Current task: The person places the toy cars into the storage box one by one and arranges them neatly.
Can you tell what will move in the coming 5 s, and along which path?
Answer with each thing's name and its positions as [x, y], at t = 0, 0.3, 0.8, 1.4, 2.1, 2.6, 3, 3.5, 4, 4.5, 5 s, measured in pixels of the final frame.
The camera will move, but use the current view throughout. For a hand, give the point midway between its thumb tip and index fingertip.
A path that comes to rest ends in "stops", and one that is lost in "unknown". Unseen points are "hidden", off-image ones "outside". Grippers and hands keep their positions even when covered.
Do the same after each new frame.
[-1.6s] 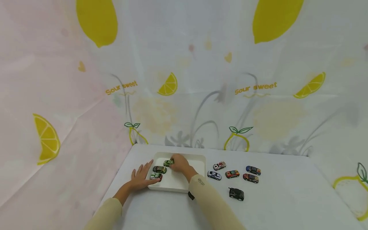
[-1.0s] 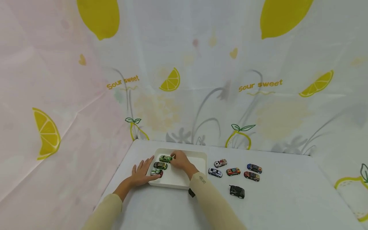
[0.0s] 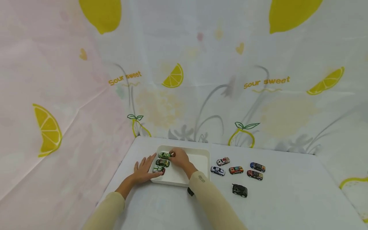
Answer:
right hand: [165, 157] [166, 156] [172, 149] [214, 146] [240, 153] [246, 160] [247, 167] [244, 174] [240, 177] [237, 181] [234, 189]

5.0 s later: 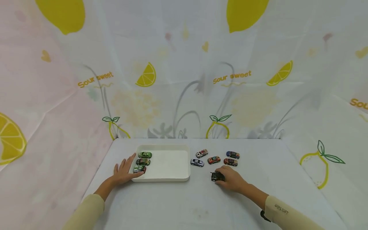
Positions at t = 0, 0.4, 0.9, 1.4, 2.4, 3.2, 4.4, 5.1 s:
dark green toy armored vehicle: [218, 176] [218, 177] [207, 165] [188, 162] [160, 165] [158, 167] stops
right hand: [212, 178] [212, 179] [200, 167] [181, 164] [155, 168] stops

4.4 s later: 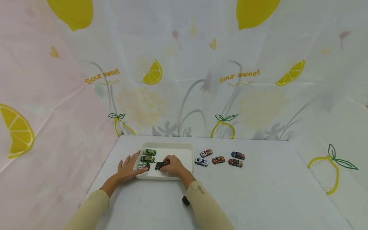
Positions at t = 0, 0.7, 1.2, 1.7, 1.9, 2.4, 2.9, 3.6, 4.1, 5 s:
right hand: [158, 167] [159, 168] [159, 168] [159, 168] [158, 168] [158, 167] [158, 168] [158, 168] [159, 164] [193, 151]

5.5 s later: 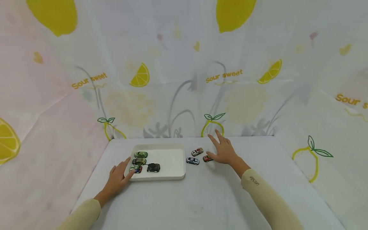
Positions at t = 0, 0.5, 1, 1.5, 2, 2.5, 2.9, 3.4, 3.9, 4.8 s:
right hand: [205, 144] [220, 144] [228, 145] [228, 150] [227, 154] [224, 154] [222, 153] [222, 153] [222, 154] [222, 149]

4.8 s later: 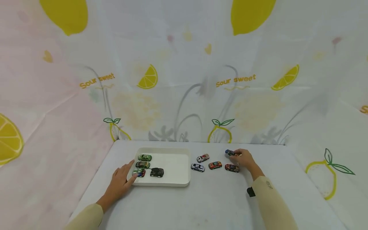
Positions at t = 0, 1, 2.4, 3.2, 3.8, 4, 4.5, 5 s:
blue and orange toy car: [232, 153] [192, 148] [161, 161] [159, 165] stops
right hand: [229, 156] [190, 148] [159, 164] [158, 165] [158, 165] [158, 165] [160, 162] [181, 144]

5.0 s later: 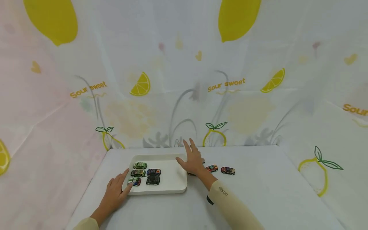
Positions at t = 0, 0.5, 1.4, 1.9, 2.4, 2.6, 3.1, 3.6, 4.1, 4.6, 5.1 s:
white and blue toy car: [194, 172] [194, 172] [194, 172] [194, 172] [194, 172] [194, 172] [194, 172] [194, 172] [194, 175] [196, 180] [198, 169]
right hand: [177, 149] [206, 148] [237, 155] [231, 155] [224, 154] [220, 154] [206, 159] [189, 169] [188, 176] [194, 185] [196, 171]

